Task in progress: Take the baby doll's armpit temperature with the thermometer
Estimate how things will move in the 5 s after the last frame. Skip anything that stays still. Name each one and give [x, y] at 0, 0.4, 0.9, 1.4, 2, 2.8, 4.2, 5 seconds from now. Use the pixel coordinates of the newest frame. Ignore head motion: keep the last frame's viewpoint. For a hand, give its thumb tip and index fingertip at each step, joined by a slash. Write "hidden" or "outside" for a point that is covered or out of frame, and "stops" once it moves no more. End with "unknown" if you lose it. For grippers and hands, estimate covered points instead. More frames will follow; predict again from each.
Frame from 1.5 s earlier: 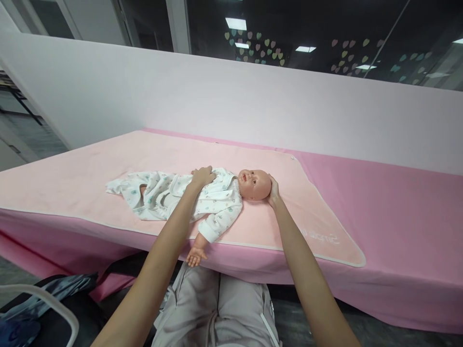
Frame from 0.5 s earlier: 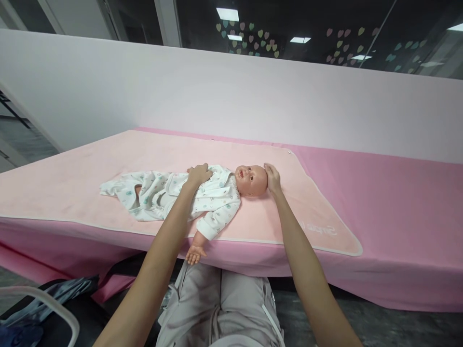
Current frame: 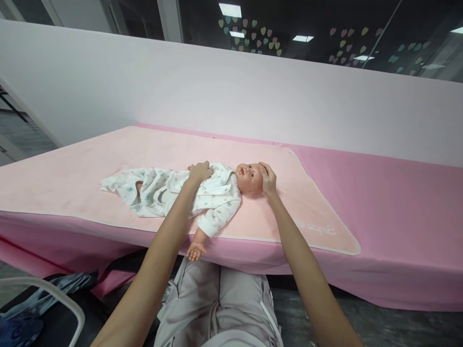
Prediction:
thermometer with blue end: hidden hidden hidden hidden hidden hidden [218, 161] [237, 164]
left hand: [210, 170]/[209, 170] [210, 170]/[209, 170] [210, 170]/[209, 170] [211, 170]/[210, 169] [210, 163]/[209, 152] [214, 165]/[213, 161] [204, 158]/[205, 155] [225, 176]/[226, 173]
right hand: [262, 167]/[259, 164] [261, 168]/[261, 163] [262, 167]/[261, 163] [262, 167]/[261, 163] [264, 166]/[262, 161] [216, 178]/[218, 170] [236, 168]/[235, 168] [253, 158]/[252, 163]

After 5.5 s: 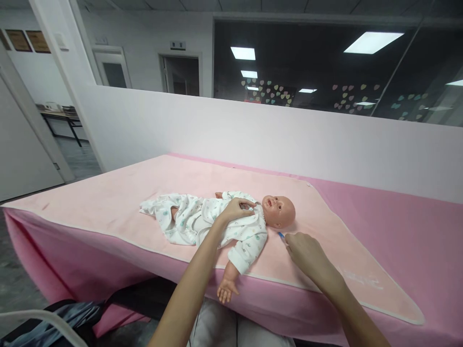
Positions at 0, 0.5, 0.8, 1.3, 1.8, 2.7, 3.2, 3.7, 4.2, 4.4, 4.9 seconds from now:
left hand: [254, 213]/[255, 207] [250, 203]/[252, 198] [248, 202]/[251, 197] [247, 204]/[253, 197] [253, 208]/[255, 199] [251, 210]/[254, 203] [250, 209]/[255, 205] [240, 203]/[243, 205] [236, 220]/[237, 213] [234, 217]/[235, 214] [235, 216]/[236, 214]
right hand: [293, 244]/[289, 252] [266, 237]/[265, 239] [259, 219]/[253, 215] [256, 211]/[251, 210] [253, 211]/[250, 210] [256, 211]/[251, 210] [257, 211]/[252, 211] [257, 216]/[249, 215] [238, 215]/[234, 214] stops

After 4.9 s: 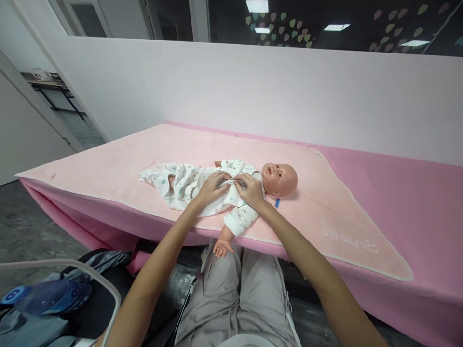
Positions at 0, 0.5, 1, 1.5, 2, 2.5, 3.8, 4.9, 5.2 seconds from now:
thermometer with blue end: [277, 204] [277, 204] [277, 204] [277, 204] [277, 204] [277, 204] [278, 178] [266, 151] [275, 152]
left hand: [230, 184]/[232, 182] [228, 181]/[230, 180] [224, 179]/[228, 179] [213, 190]/[218, 185] [212, 190]/[218, 186] [210, 181]/[214, 183] [237, 166]/[241, 165] stops
right hand: [236, 182]/[232, 180] [235, 181]/[234, 177] [234, 184]/[232, 175] [218, 185]/[218, 185] [220, 185]/[220, 185] [235, 185]/[233, 178] [283, 171]/[273, 177] [266, 133]/[267, 151] [274, 142]/[270, 168]

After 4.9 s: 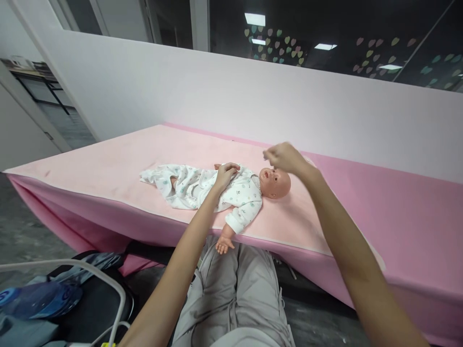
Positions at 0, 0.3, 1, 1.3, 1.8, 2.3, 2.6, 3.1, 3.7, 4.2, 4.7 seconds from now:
thermometer with blue end: [266, 158] [274, 159] [267, 204] stops
left hand: [236, 171]/[240, 170] [238, 172]/[242, 171] [247, 181]/[249, 180] [243, 178]/[247, 177] [248, 177]/[249, 177] [246, 181]/[248, 179] [246, 183]/[248, 179] [244, 182]/[246, 182] [229, 163]/[234, 164] [231, 182]/[232, 184] [230, 181]/[231, 182]
right hand: [267, 144]/[268, 159] [274, 151]/[270, 173] unknown

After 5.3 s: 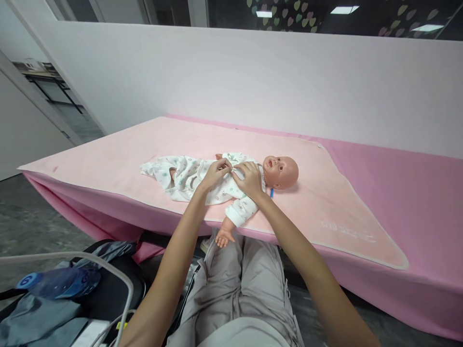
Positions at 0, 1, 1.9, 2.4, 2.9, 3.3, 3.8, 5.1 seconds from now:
left hand: [231, 170]/[231, 170] [213, 178]/[216, 180] [214, 177]/[218, 175] [218, 178]/[219, 176] [218, 175]/[219, 172] [217, 173]/[218, 174] [219, 178]/[220, 173] [215, 174]/[219, 172]

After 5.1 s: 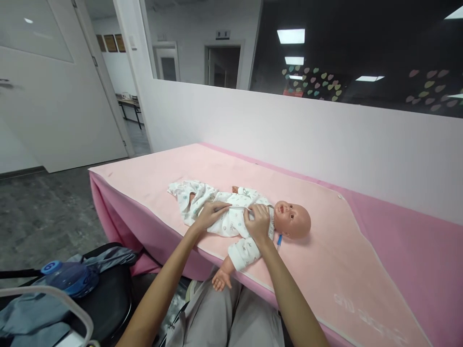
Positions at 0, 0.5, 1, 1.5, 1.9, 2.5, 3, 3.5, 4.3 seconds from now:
left hand: [229, 208]/[233, 206] [229, 208]/[232, 207] [229, 209]/[232, 206] [231, 205]/[235, 198] [265, 211]/[265, 209] [252, 194]/[250, 202] [255, 190]/[255, 186] [250, 190]/[247, 191] [249, 192]/[244, 192]
right hand: [248, 209]/[247, 213] [249, 213]/[247, 217] [249, 215]/[249, 221] [273, 251]/[276, 245] [289, 261]/[285, 265] [264, 200]/[261, 202] [259, 199]/[257, 199] [259, 202]/[256, 202] [299, 205]/[294, 202]

